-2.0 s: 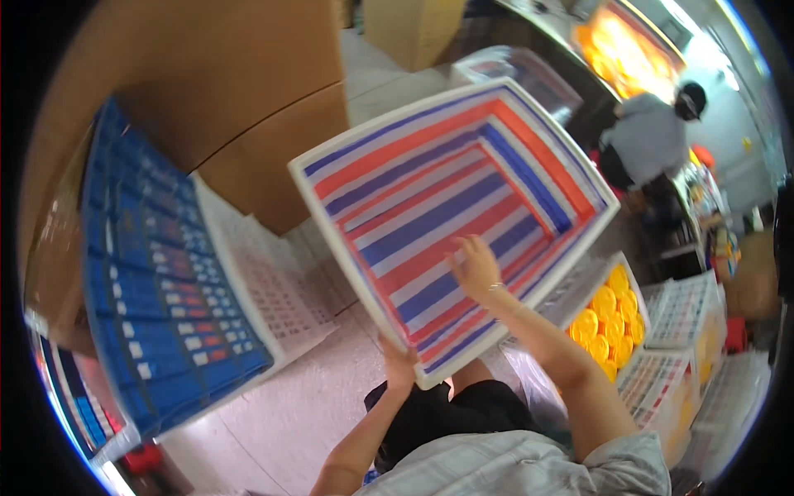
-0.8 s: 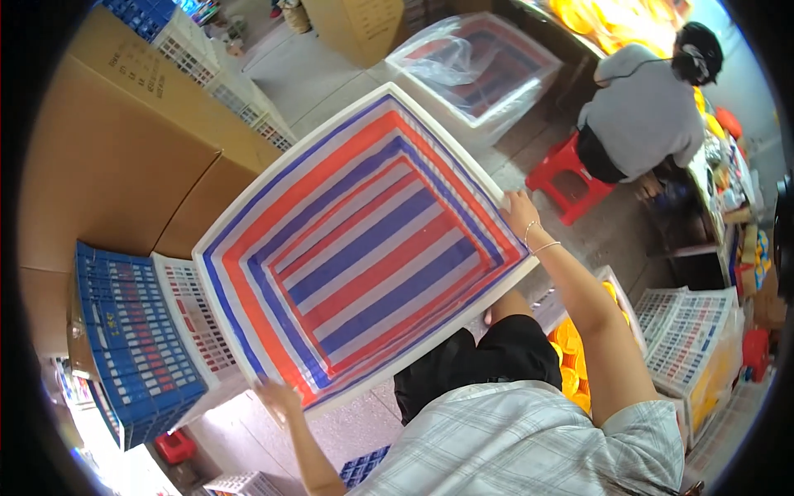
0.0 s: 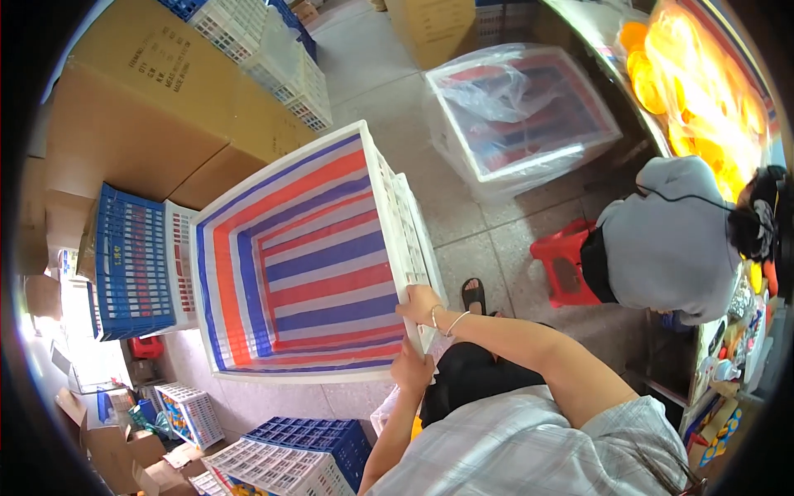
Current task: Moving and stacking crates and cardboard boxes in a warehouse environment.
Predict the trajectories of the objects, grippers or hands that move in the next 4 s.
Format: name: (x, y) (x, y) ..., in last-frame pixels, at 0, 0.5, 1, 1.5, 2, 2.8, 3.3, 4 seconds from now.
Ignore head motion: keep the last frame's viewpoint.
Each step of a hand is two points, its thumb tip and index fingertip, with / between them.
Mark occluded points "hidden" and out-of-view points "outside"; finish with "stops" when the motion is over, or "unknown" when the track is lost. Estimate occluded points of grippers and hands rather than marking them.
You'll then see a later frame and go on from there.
stack of white crates with striped liner: (316, 263) (313, 269) (315, 270) (297, 255) (293, 256) (285, 236) (279, 227) (307, 172)
left hand: (427, 358)/(406, 341) (439, 361)/(417, 344) (432, 326)/(422, 339) (408, 320)/(400, 333) (428, 304)/(419, 318) (400, 171)/(413, 199) (355, 138)/(366, 154) (371, 38)/(383, 37)
right hand: (398, 308)/(411, 303) (418, 317)/(430, 307) (424, 239)/(403, 209) (386, 238)/(358, 210) (368, 179)/(361, 181) (312, 139)/(308, 144) (317, 148)/(315, 154) (313, 140)/(309, 145)

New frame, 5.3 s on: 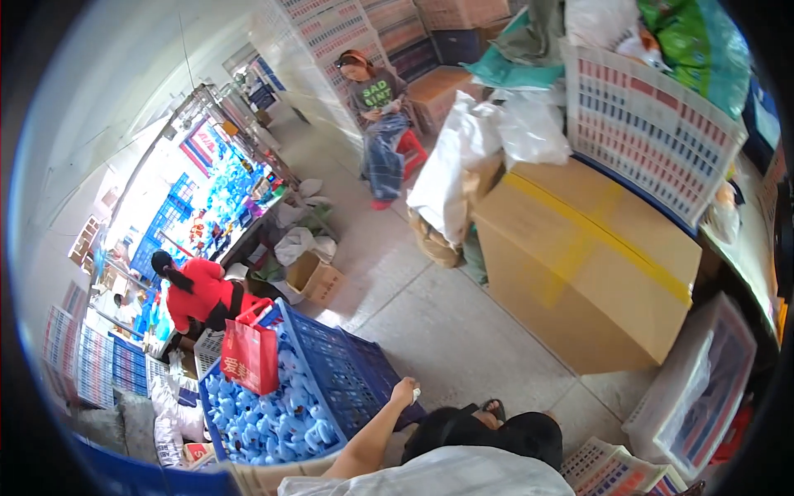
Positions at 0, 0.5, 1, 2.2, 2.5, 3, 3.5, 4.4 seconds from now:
stack of white crates with striped liner: (620, 475) (601, 464) outside outside outside (586, 467) (524, 420) (390, 296)
left hand: (421, 385)/(414, 383) (376, 325)/(377, 321) (361, 297)/(361, 299) (620, 471)/(633, 466) (600, 460)/(613, 457) (556, 418)/(565, 415) (441, 324)/(460, 323) (379, 188)/(384, 189)
right hand: outside (615, 343)/(615, 355) outside outside outside (487, 469)/(490, 482) (477, 404)/(487, 414) (359, 284)/(357, 299)

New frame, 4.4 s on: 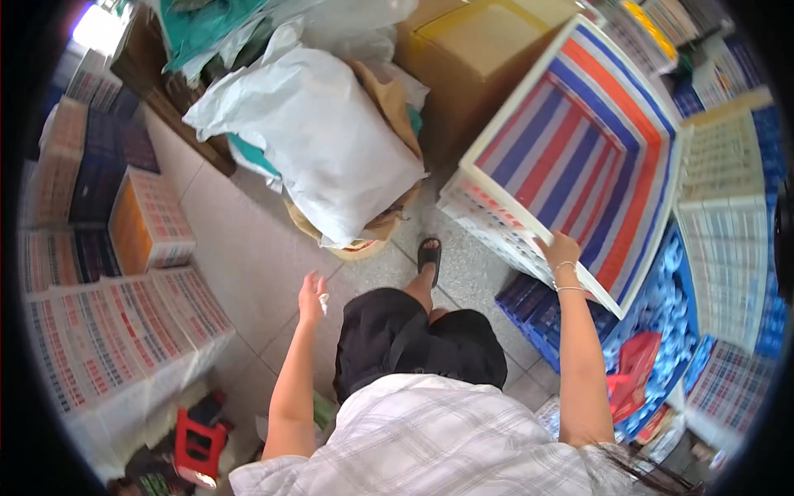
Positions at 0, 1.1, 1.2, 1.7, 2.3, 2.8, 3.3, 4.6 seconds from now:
stack of white crates with striped liner: (571, 167) (445, 458) outside outside (415, 397) (404, 368) stops
metal hook rod with T-handle: hidden hidden hidden hidden outside (286, 402) (292, 392) (272, 419)
left hand: (321, 281)/(317, 274) (367, 293)/(364, 296) (385, 312)/(374, 322) outside (334, 336)/(348, 330) (229, 407)/(230, 401) (243, 417)/(242, 403) (254, 432)/(255, 421)
right hand: (538, 238)/(553, 237) (353, 413)/(368, 421) (315, 495)/outside outside outside (305, 395)/(295, 399) (329, 360)/(325, 367) (294, 423)/(287, 419)

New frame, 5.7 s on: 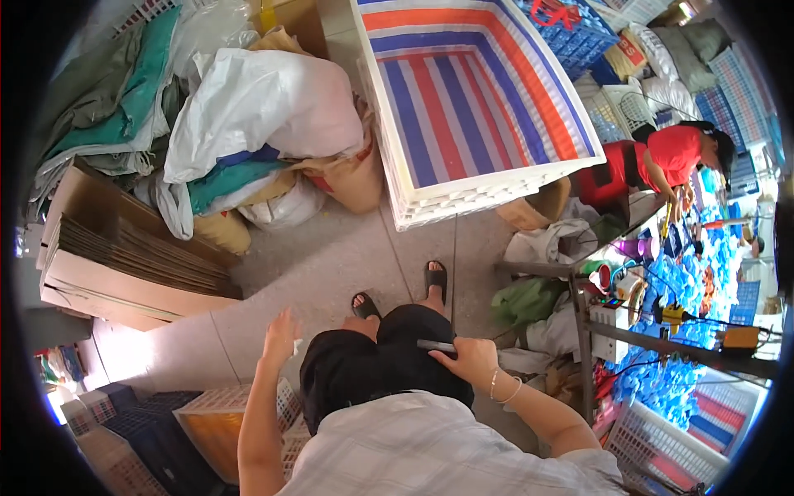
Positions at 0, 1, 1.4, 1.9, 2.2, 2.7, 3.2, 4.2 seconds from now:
stack of white crates with striped liner: (469, 112) (465, 120) (471, 164) (411, 215) (372, 212) (298, 277) (240, 341) (217, 382)
metal hook rod with T-handle: (454, 283) (430, 313) (379, 346) (333, 370) (312, 364) (235, 362) (182, 381) (150, 378)
left hand: (300, 324)/(290, 306) (394, 203)/(394, 198) (373, 253)/(373, 250) (325, 312)/(326, 308) (225, 304)/(227, 296) (116, 284)/(119, 283) (114, 270)/(117, 269) (101, 290)/(95, 276)
right hand: (436, 355)/(462, 355) (400, 393)/(427, 398) (346, 418)/(374, 428) (320, 436)/(348, 445) (296, 419)/(317, 430) (221, 402)/(236, 416) (165, 401)/(178, 417) (136, 376)/(145, 389)

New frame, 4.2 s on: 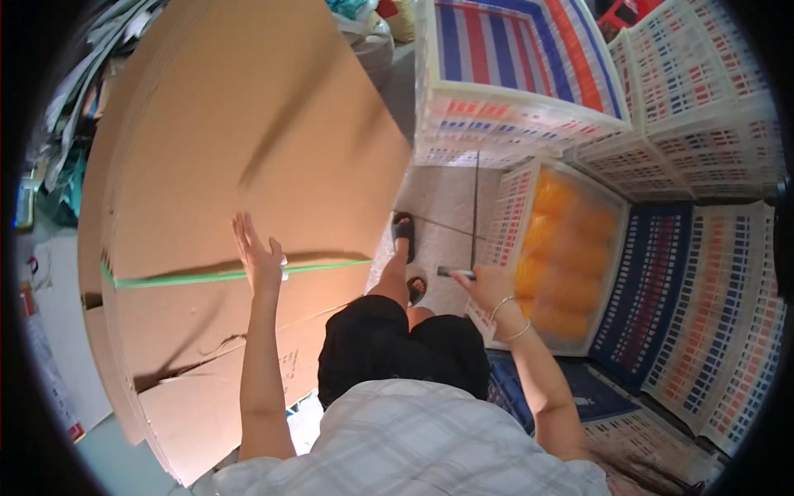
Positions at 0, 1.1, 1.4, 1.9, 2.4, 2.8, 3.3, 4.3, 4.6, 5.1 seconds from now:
stack of white crates with striped liner: (515, 77) (465, 62) (469, 57) (497, 77) stops
metal hook rod with T-handle: (475, 217) (465, 187) (463, 170) (533, 175) (626, 76) (516, 93) hidden hidden hidden hidden
bundle of flat cardboard with green strap: (248, 242) (226, 247) (241, 246) (253, 230) (242, 237) (235, 244) (252, 268) (247, 328) (237, 338) (231, 400)
left hand: (272, 238)/(246, 213) (151, 286)/(112, 277) (157, 290)/(114, 274) (136, 301)/(105, 281) (136, 309)/(104, 290) (147, 292)/(108, 277) (182, 307)/(131, 295) (196, 432)/(157, 405) (194, 433)/(163, 409) (205, 479)/(174, 459)
right hand: (453, 276)/(478, 282) (479, 186)/(487, 176) (469, 178)/(480, 170) (541, 191)/(551, 190) (733, 186)/(720, 188) (531, 97)/(543, 102) (257, 123)/(196, 69) (236, 221)/(165, 208) (233, 226)/(159, 213) (189, 380)/(143, 368)

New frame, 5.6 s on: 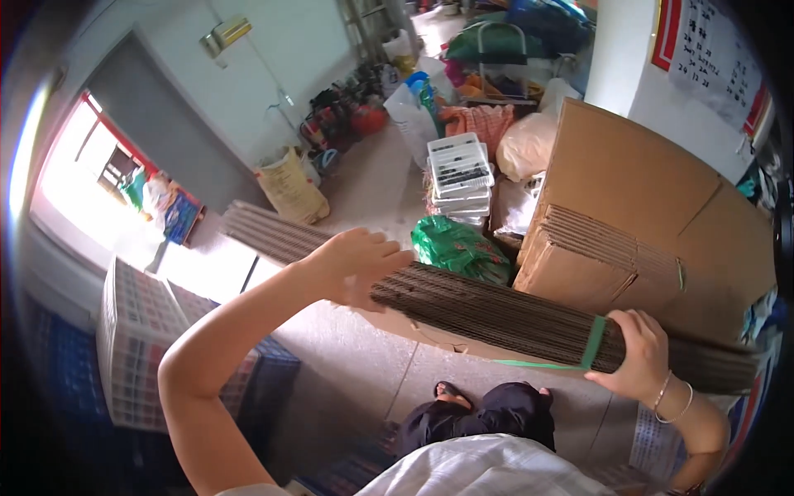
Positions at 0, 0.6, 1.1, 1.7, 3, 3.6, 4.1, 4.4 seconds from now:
bundle of flat cardboard with green strap: (465, 312) (345, 270) (275, 227) (309, 150) (350, 92) (362, 83) (361, 69) (339, 68)
left hand: (381, 306)/(407, 259) (295, 271)/(307, 230) (251, 225)/(268, 196) (297, 137)/(317, 116) (353, 69)/(373, 57) (354, 43)/(365, 34) (372, 54)/(387, 55) (343, 53)/(361, 53)
right hand: (596, 370)/(615, 322) (465, 339)/(469, 283) (327, 309)/(338, 262) (302, 229)/(325, 200) (323, 139)/(341, 121) (335, 110)/(349, 92) (320, 105)/(339, 79) (320, 92)/(339, 72)

